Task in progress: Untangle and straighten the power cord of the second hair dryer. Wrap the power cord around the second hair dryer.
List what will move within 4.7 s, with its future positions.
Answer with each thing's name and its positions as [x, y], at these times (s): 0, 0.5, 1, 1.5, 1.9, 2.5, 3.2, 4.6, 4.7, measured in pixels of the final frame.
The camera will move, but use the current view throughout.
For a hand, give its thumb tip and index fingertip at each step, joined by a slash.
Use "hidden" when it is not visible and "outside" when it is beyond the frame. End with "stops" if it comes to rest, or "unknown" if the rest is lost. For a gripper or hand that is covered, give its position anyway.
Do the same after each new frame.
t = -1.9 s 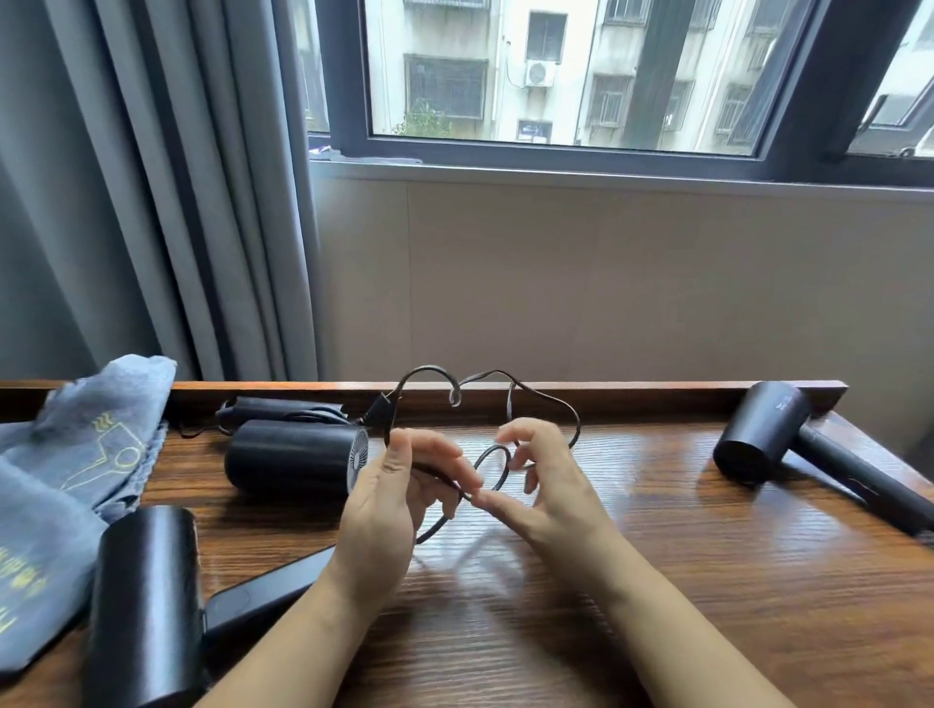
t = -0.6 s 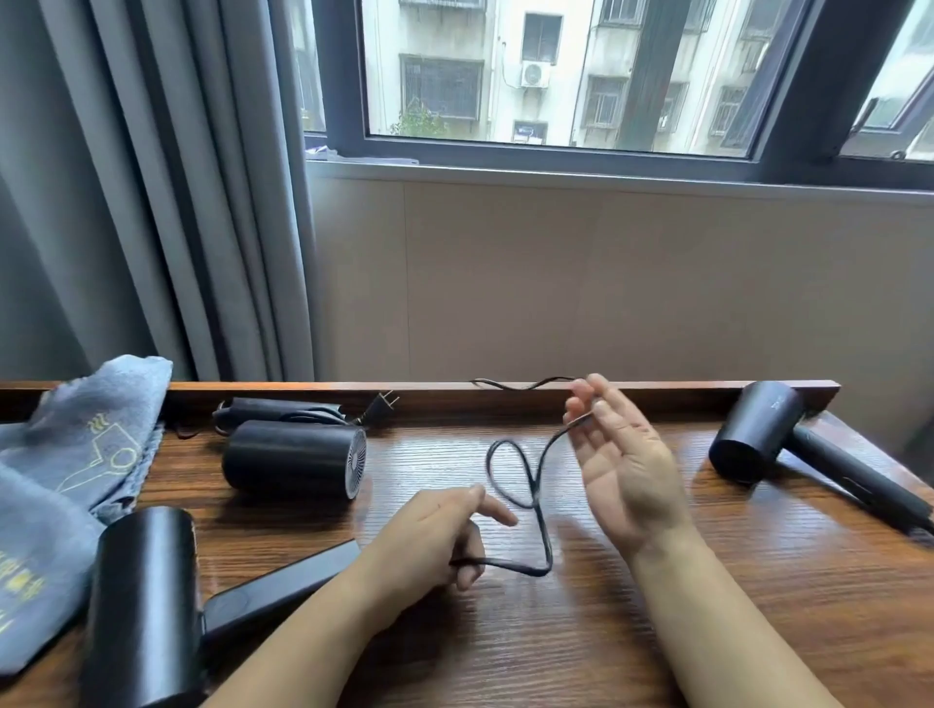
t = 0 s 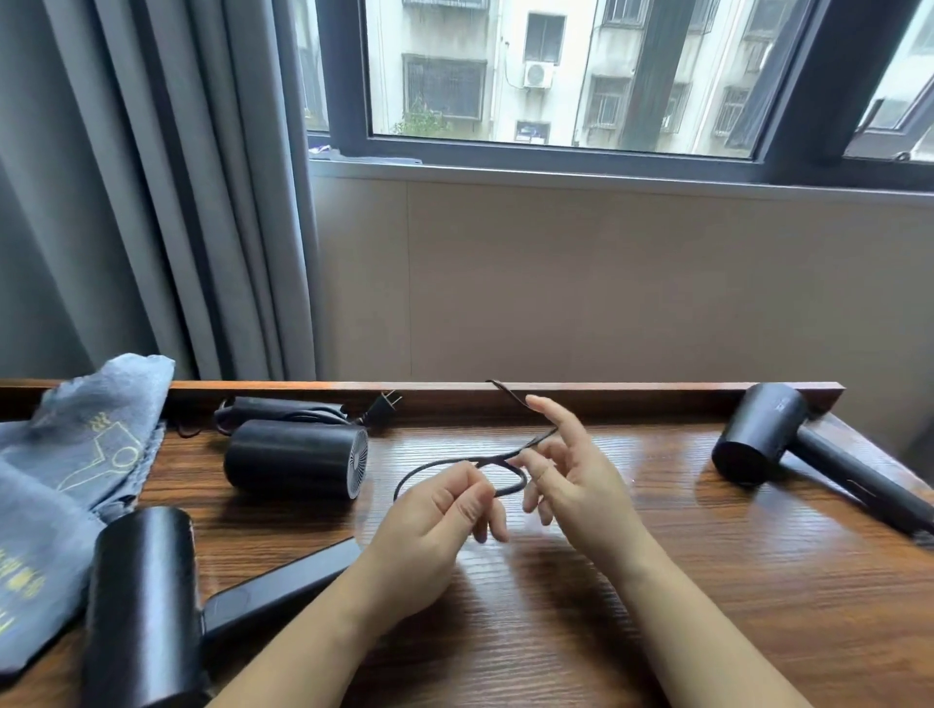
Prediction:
black folding hair dryer: [150, 606] [150, 606] [150, 606] [150, 606] [179, 619] [269, 557] [360, 602] [356, 490] [370, 501]
black power cord: [489, 461] [547, 447] [631, 481] [644, 633] outside outside outside [506, 601] [518, 609]
left hand: [491, 486]/[498, 521] [523, 547]/[526, 563] [504, 541]/[502, 548] [449, 594]/[443, 517] [194, 591]/[183, 532] [278, 634]/[219, 548] [380, 670]/[339, 523] [375, 483]/[334, 465] [385, 503]/[336, 474]
right hand: [520, 455]/[519, 402] [575, 421]/[567, 432] [697, 429]/[697, 435] [552, 423]/[540, 485] [393, 590]/[387, 586] [413, 529]/[393, 547] [419, 578]/[431, 584] [419, 641]/[427, 643] [422, 650]/[437, 660]

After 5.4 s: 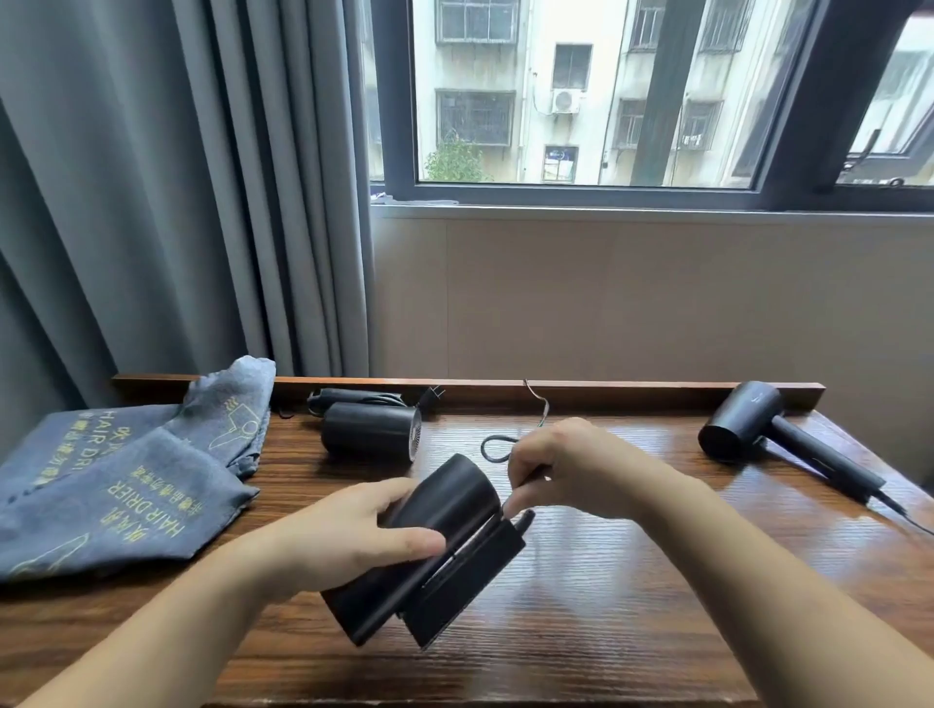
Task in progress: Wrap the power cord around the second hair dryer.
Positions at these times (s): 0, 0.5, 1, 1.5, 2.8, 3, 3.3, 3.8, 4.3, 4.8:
black folding hair dryer: [426, 552] [401, 442] [406, 450] [421, 534] [413, 442] [433, 437] [442, 513] [434, 552] [422, 447] [394, 420]
black power cord: [508, 450] [501, 472] [507, 515] [511, 480] [513, 505] [493, 538] [519, 517] [482, 547] [444, 432] [439, 481]
left hand: [450, 534]/[452, 504] [390, 395]/[435, 420] [424, 434]/[390, 422] [444, 537]/[444, 480] [425, 418]/[395, 410] [457, 452]/[416, 403] [463, 518]/[452, 462] [447, 516]/[476, 502] [406, 406]/[463, 421] [410, 408]/[377, 394]
right hand: [499, 509]/[527, 488] [497, 504]/[509, 526] [474, 567]/[488, 576] [500, 505]/[528, 480] [464, 525]/[482, 541] [471, 544]/[487, 553] [518, 511]/[523, 508] [519, 498]/[541, 500] [514, 479]/[515, 489] [473, 535]/[489, 549]

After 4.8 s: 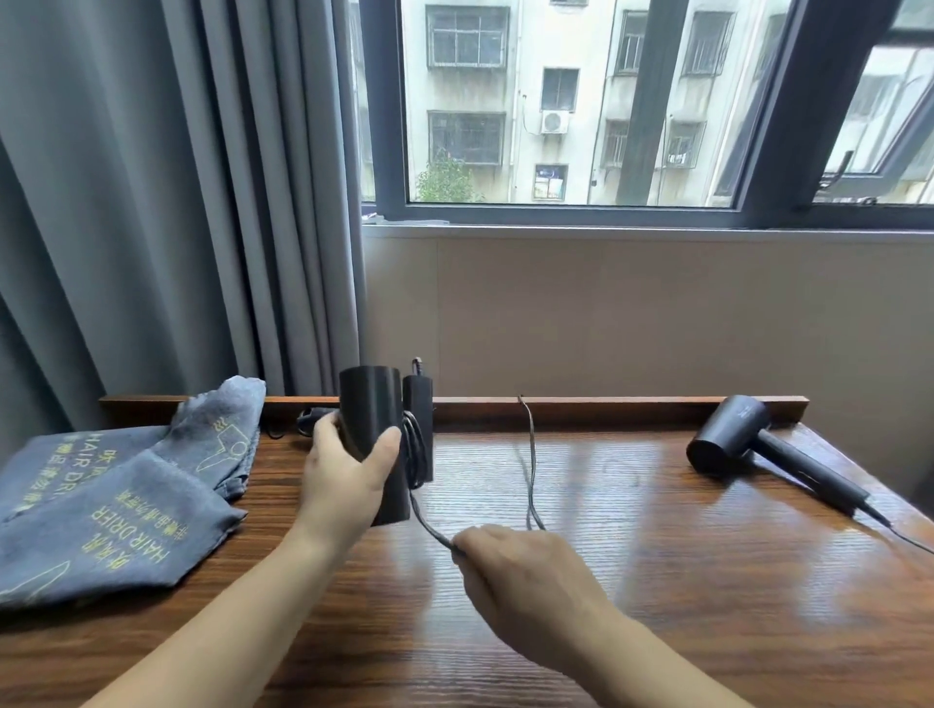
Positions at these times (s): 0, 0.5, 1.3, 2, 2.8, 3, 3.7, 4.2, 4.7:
black folding hair dryer: [381, 441] [426, 543] [395, 442] [420, 542] [399, 473] [383, 432] [424, 517] [426, 536] [390, 448]
black power cord: [423, 504] [474, 523] [438, 482] [452, 571] [410, 451] [401, 421] [463, 526] [451, 546] [430, 452]
left hand: [398, 429]/[365, 415] [435, 541]/[444, 494] [408, 422]/[384, 419] [442, 544]/[442, 511] [399, 432]/[464, 446] [365, 396]/[410, 393] [425, 526]/[424, 475] [428, 486]/[456, 465] [394, 424]/[379, 420]
right hand: [461, 556]/[477, 570] [507, 473]/[516, 468] [463, 546]/[457, 540] [494, 552]/[510, 536] [515, 515]/[507, 503] [510, 531]/[501, 529] [507, 489]/[525, 491] [526, 466]/[537, 498] [464, 544]/[478, 552]

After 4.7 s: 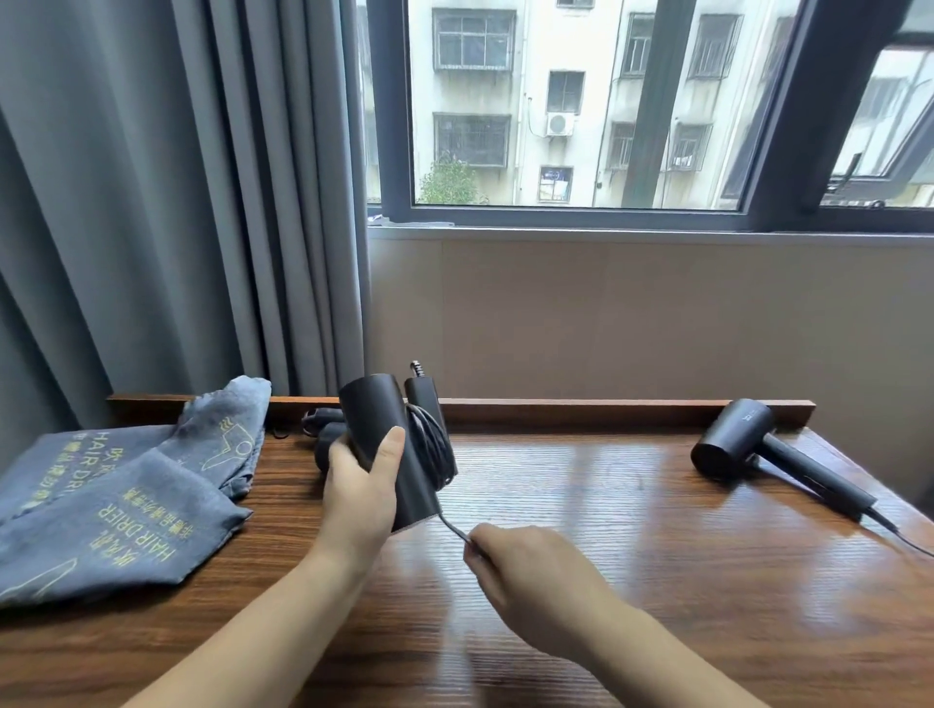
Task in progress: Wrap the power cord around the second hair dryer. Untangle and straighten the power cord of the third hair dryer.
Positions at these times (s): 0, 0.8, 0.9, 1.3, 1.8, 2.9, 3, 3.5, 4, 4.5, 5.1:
black folding hair dryer: [394, 448] [442, 576] [437, 575] [441, 507] [452, 498] [446, 568] [433, 562] [336, 539] [299, 505] [276, 502] [276, 502]
black power cord: [433, 453] [468, 597] [463, 600] [469, 518] [490, 494] [457, 523] [442, 518] [339, 495] [324, 466] [306, 465] [306, 465]
left hand: [398, 425]/[383, 421] [451, 569]/[468, 526] [444, 565]/[469, 524] [439, 479]/[477, 492] [446, 469]/[442, 477] [478, 612]/[473, 516] [460, 615]/[453, 519] [367, 565]/[359, 477] [318, 542]/[318, 470] [398, 511]/[395, 467] [550, 535]/[544, 511]
right hand: [467, 545]/[481, 553] [522, 503]/[520, 512] [529, 505]/[524, 508] [512, 489]/[491, 488] [460, 548]/[473, 491] [485, 602]/[458, 494] [467, 593]/[445, 491] [430, 564]/[433, 493] [493, 535]/[497, 477] [590, 477]/[600, 436] [779, 475]/[801, 444]

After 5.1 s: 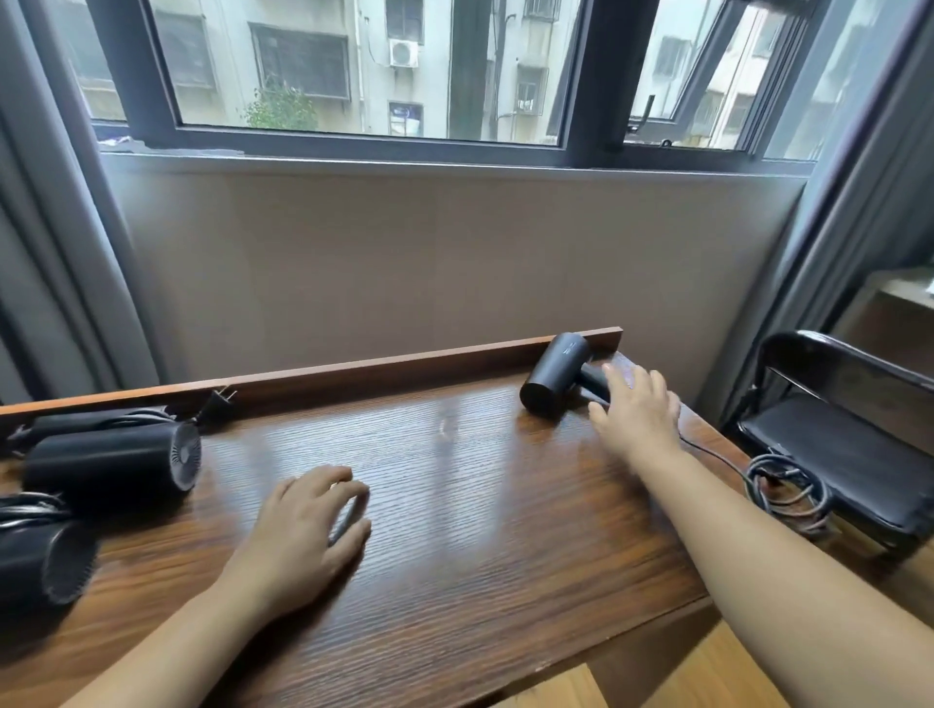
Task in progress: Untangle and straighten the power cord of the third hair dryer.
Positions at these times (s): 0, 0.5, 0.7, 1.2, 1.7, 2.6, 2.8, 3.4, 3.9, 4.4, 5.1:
black hair dryer with logo: [562, 374] [518, 393] [450, 436] [239, 572] [118, 613] [26, 593] [20, 614] stops
coiled black power cord: [788, 489] [759, 496] [712, 500] [560, 536] [479, 545] [426, 558] [412, 527] [388, 444] [368, 433] [376, 432] [383, 450]
left hand: [366, 519]/[367, 488] [365, 521]/[367, 492] [357, 514]/[355, 480] [316, 566]/[319, 500] [202, 576]/[224, 525] [266, 537]/[269, 492] [348, 515]/[340, 466] [370, 441]/[388, 418] [343, 420]/[355, 424] [323, 397]/[348, 414] [356, 423]/[362, 412]
right hand: [593, 402]/[610, 369] [585, 429]/[583, 403] [532, 465]/[523, 431] [358, 553]/[338, 509] [247, 585]/[234, 535] [394, 498]/[405, 477] [373, 484]/[377, 469] [392, 404]/[385, 382] [385, 399]/[379, 392] [398, 409]/[379, 407] [394, 406]/[389, 428]

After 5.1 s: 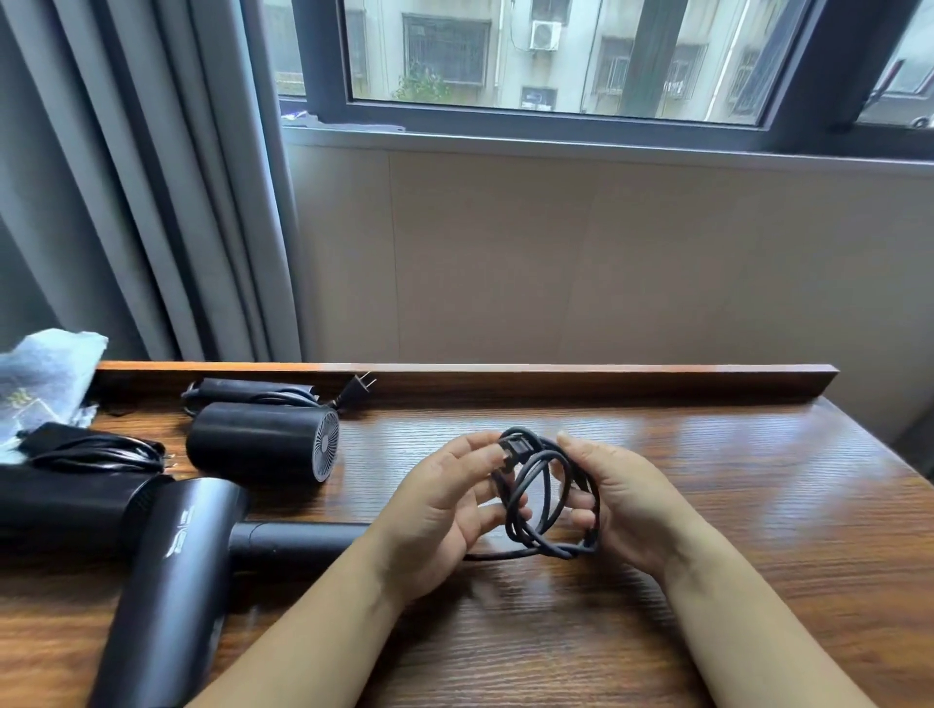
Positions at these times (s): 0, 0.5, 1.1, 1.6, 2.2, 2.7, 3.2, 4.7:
coiled black power cord: [547, 496] [508, 473] [526, 461] [523, 460] [530, 470] [527, 477] [526, 490] [540, 478]
left hand: [518, 457]/[517, 439] [468, 451]/[464, 439] [539, 502]/[541, 461] [535, 483]/[532, 462] [520, 465]/[529, 459] [503, 453]/[514, 486] [499, 450]/[514, 454] [487, 441]/[501, 443]
right hand: [553, 436]/[542, 460] [603, 402]/[598, 427] [607, 410]/[596, 379] [603, 400]/[610, 371] [560, 436]/[602, 389] [554, 436]/[546, 425] [555, 436]/[540, 439] [566, 461]/[540, 418]

